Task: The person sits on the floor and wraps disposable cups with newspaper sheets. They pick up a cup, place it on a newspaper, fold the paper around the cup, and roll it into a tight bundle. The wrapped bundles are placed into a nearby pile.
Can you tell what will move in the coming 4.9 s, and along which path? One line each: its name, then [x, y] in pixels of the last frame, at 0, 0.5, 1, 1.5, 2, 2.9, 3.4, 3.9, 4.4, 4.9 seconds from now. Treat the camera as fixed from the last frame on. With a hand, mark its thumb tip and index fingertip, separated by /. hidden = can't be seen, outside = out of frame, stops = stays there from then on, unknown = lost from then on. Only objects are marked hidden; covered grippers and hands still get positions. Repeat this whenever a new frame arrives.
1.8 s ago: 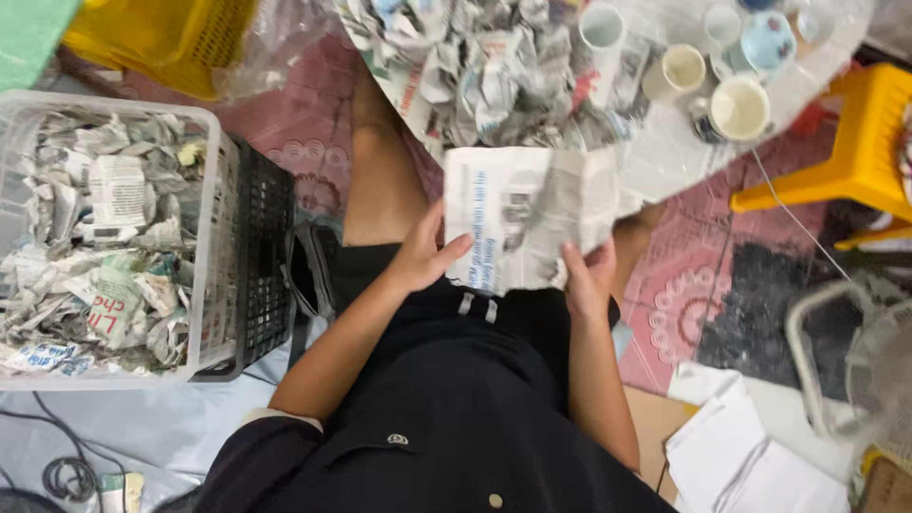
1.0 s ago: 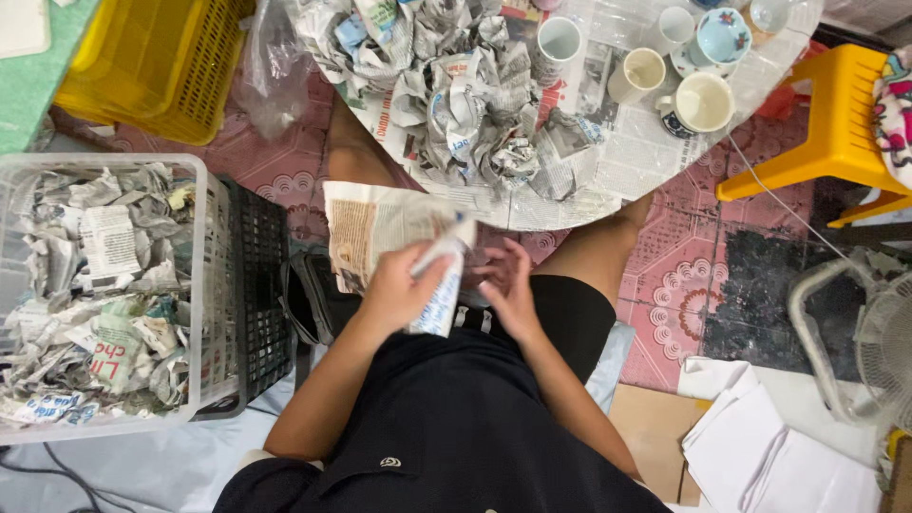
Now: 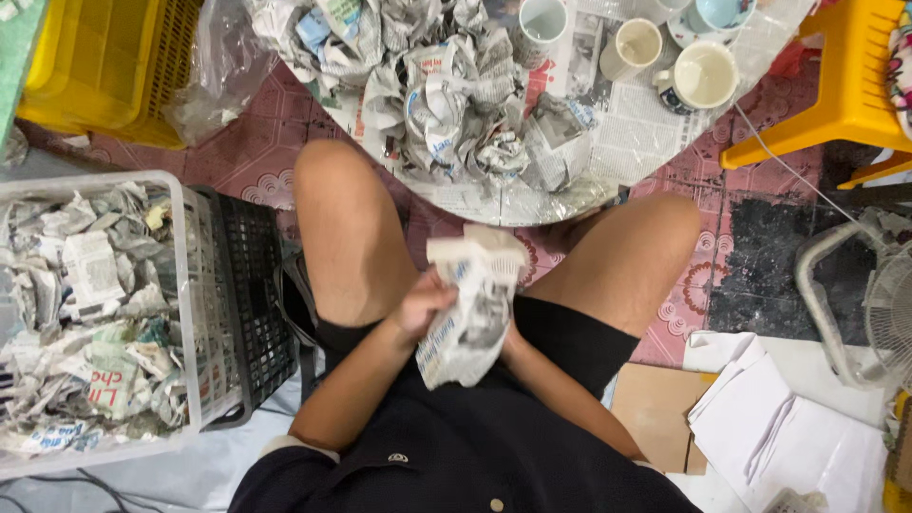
newspaper sheet with blue headline: [470, 306] [394, 257] [405, 292] [433, 275] [455, 229] [403, 276] [407, 283] [397, 295] [380, 300] [390, 318]
tall white cup with dark pattern: [540, 27] [540, 27] [540, 27] [540, 27] [549, 53] [534, 84] [391, 206] [338, 191] [341, 217] [342, 234]
left hand: [453, 295]/[480, 266] [308, 247]/[308, 237] [416, 287]/[384, 240] [436, 268]/[414, 207] [474, 235]/[466, 176] [411, 287]/[405, 250] [361, 303]/[390, 258] [364, 301]/[379, 291] [305, 266]/[290, 242] [348, 269]/[314, 214]
right hand: [484, 283]/[468, 255] [488, 255]/[481, 255] [459, 256]/[472, 242] [573, 21]/outside [529, 73]/[563, 7] [523, 111]/[565, 45] [405, 212]/[396, 160] [354, 219]/[347, 159] [361, 244]/[348, 192] [368, 260]/[339, 207]

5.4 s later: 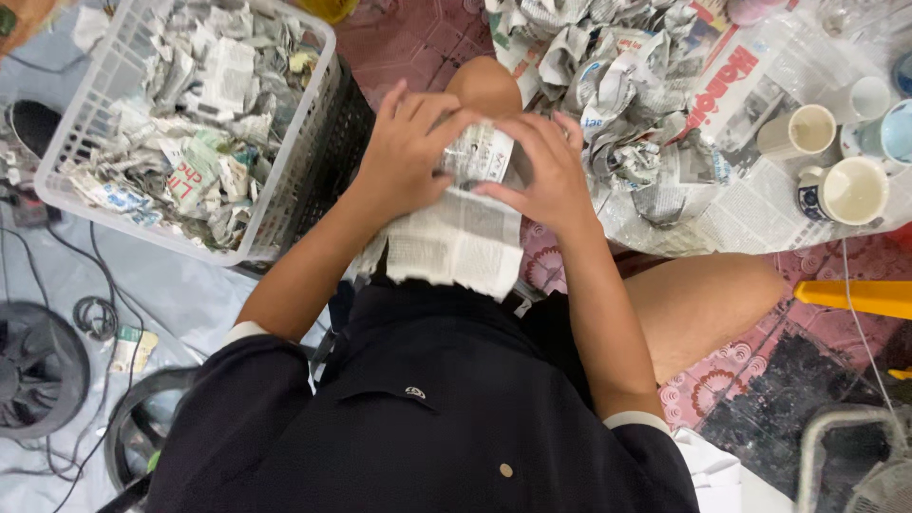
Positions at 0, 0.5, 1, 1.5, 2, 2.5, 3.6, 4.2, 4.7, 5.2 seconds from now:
newspaper sheet with blue headline: [456, 235] [451, 221] [454, 213] [457, 214] [444, 235] [448, 218] [454, 256] [443, 252] [586, 233] [745, 139]
left hand: [452, 176]/[476, 123] [453, 180]/[460, 145] [444, 214]/[452, 192] [427, 241]/[445, 222] [422, 237]/[445, 171] [435, 230]/[444, 181] [436, 276]/[434, 240] [441, 281]/[430, 213] [571, 239]/[578, 187] [744, 172]/[781, 74]
right hand: [475, 196]/[501, 127] [467, 196]/[480, 146] [493, 184]/[492, 183] [478, 225]/[474, 163] [474, 240]/[450, 192] [467, 245]/[449, 201] [475, 291]/[491, 233] [492, 264]/[491, 253] [618, 303]/[661, 257] [695, 201]/[790, 121]

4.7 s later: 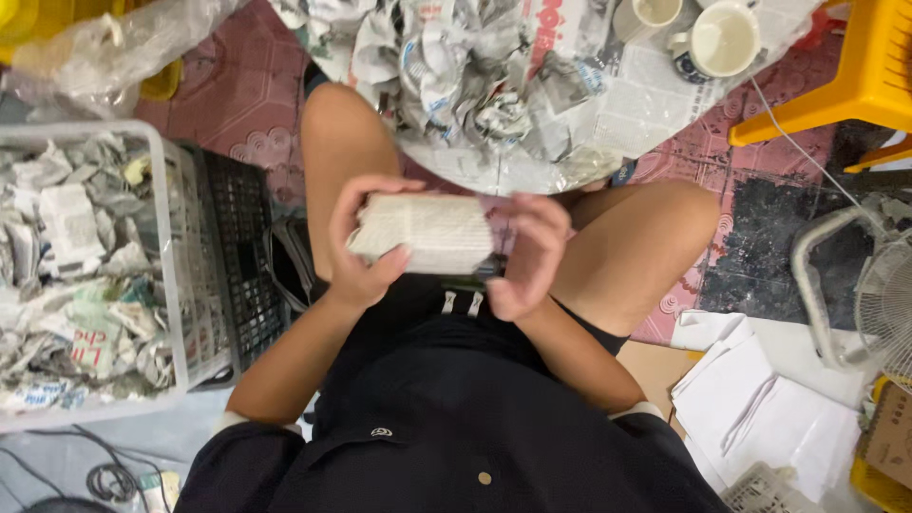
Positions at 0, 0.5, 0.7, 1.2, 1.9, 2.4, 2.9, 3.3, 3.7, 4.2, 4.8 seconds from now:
newspaper sheet with blue headline: [425, 234] [529, 55] outside outside outside outside stops
left hand: [413, 248]/[397, 190] [547, 91]/outside [583, 39]/outside [549, 34]/outside [530, 36]/outside [511, 70]/[532, 32] [323, 264]/[319, 248] [236, 313]/[225, 305] [158, 266]/[158, 255] [184, 220]/[166, 217] [121, 204]/[94, 201]
right hand: [493, 281]/[511, 216] [526, 136]/[566, 16] [538, 78]/outside outside outside [525, 60]/outside [301, 246]/[284, 185] [243, 424]/[192, 410] [244, 396]/[201, 374] [236, 383]/[195, 353] [238, 380]/[200, 346]

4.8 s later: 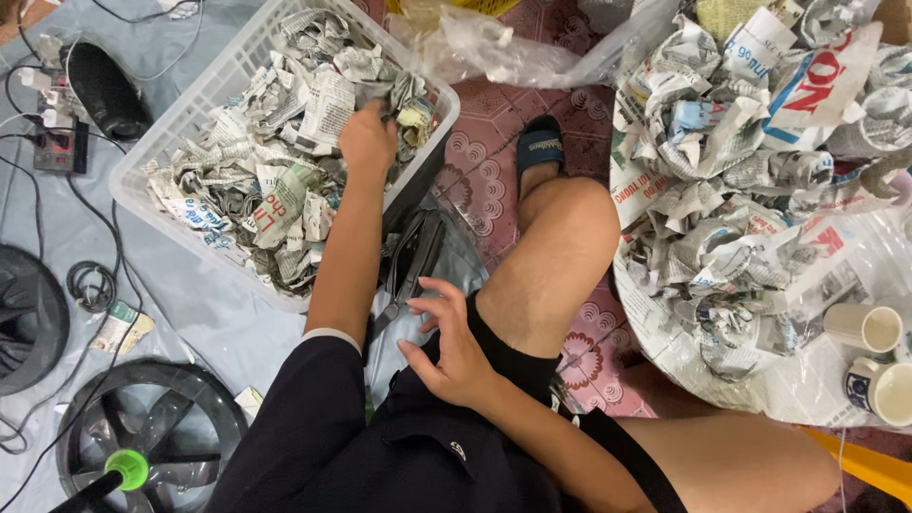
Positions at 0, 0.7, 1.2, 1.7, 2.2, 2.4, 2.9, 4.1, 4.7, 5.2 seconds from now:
crumpled newspaper sheet with dense text: [376, 94] [351, 95] [476, 241] [622, 317] [695, 348] [678, 353] [733, 363] [699, 340] [664, 367] [604, 314]
left hand: [394, 119]/[380, 102] [348, 120]/[352, 129] [457, 261]/[445, 259] [627, 347]/[656, 295] [675, 331]/[689, 320] [653, 321]/[659, 323] [682, 380]/[691, 376] [664, 300]/[663, 302] [663, 302]/[657, 301] [657, 260]/[674, 272]
right hand: [404, 344]/[413, 300] [409, 345]/[417, 302] [473, 315]/[499, 267] [607, 333]/[618, 332] [712, 379]/[712, 388] [716, 382]/[711, 384] [703, 392]/[729, 373] [730, 383]/[727, 357] [719, 403]/[719, 355] [593, 374]/[602, 356]

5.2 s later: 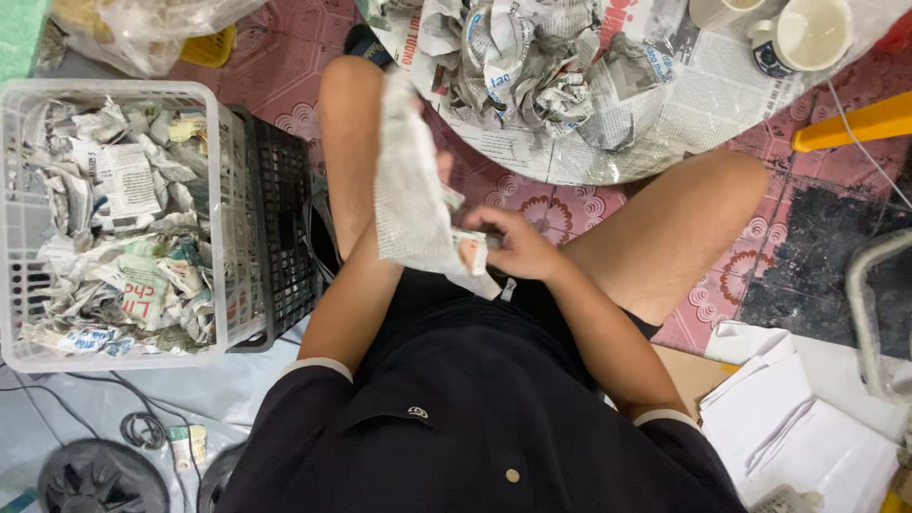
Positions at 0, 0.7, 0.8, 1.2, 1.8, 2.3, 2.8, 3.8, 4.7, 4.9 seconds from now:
crumpled newspaper sheet with dense text: [420, 200] [451, 218] [488, 170] [513, 147] [394, 204] [439, 206] [440, 200] [561, 142] [544, 116] [544, 115]
left hand: [401, 120]/[429, 116] [383, 124]/[387, 116] [425, 132]/[426, 111] [432, 147]/[436, 134] [281, 222]/[226, 205] [428, 191]/[367, 133] [381, 163]/[325, 125] [546, 105]/[542, 66] [556, 126]/[557, 113] [553, 127]/[555, 109]
right hand: [469, 250]/[466, 230] [469, 239]/[470, 209] [511, 198]/[517, 188] [540, 179]/[551, 159] [441, 223]/[445, 194] [488, 199]/[498, 186] [515, 182]/[518, 174] [745, 66]/[748, 48] outside outside

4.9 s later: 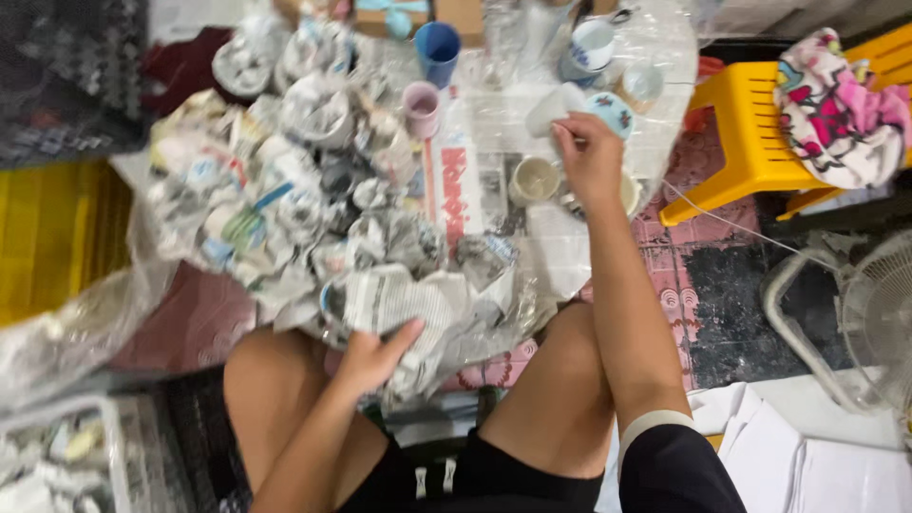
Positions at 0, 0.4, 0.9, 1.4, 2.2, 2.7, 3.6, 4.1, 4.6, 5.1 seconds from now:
crumpled newspaper sheet with dense text: [406, 316] [354, 384] [284, 469] [274, 504] [256, 488] [255, 497] [257, 501] [257, 499] [284, 492] [276, 511]
small white cup with flower print: [556, 111] [422, 227] [215, 446] [218, 468] [194, 470] [230, 488] hidden hidden hidden hidden
left hand: [417, 326]/[416, 305] [334, 406]/[319, 374] [225, 497]/[199, 477] [216, 504]/[177, 445] [221, 476]/[166, 468] [226, 504]/[203, 495] outside/[234, 479] outside/[220, 496] outside outside
right hand: [558, 132]/[558, 127] [449, 252]/[474, 223] [251, 455]/[258, 444] [271, 454]/[282, 448] [278, 447]/[262, 407] [262, 469]/[225, 460] outside/[230, 492] [296, 485]/[257, 483] [318, 487]/[275, 449] [302, 486]/[290, 477]

